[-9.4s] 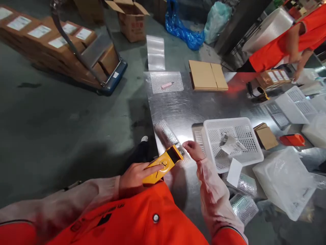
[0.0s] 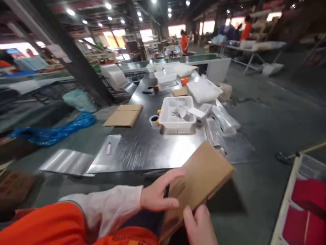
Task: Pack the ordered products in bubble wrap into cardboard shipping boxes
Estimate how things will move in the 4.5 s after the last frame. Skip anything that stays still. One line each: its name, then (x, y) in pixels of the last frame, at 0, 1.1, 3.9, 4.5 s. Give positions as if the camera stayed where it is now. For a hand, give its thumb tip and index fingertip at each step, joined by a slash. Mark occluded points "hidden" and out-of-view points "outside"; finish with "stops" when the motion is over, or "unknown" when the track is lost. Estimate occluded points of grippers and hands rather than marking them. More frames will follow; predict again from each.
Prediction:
bubble-wrapped product: (215, 135) (215, 135) (176, 149) (175, 150)
small cardboard box: (199, 182) (149, 155) (161, 154) (161, 154)
left hand: (178, 209)/(187, 175) (154, 141)/(150, 141) (162, 138)/(174, 134) (157, 139)/(168, 136)
right hand: (184, 203)/(182, 204) (147, 158)/(147, 157) unknown

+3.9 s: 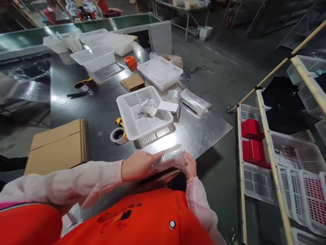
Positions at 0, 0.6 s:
left hand: (153, 168)/(163, 152) (145, 170)/(155, 156)

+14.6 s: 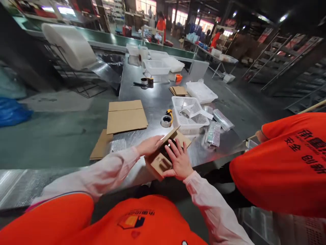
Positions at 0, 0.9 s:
larger cardboard box: (167, 154) (173, 149)
left hand: (165, 139)/(170, 136) (156, 152)/(160, 148)
right hand: (159, 174)/(163, 145) (153, 164)/(160, 140)

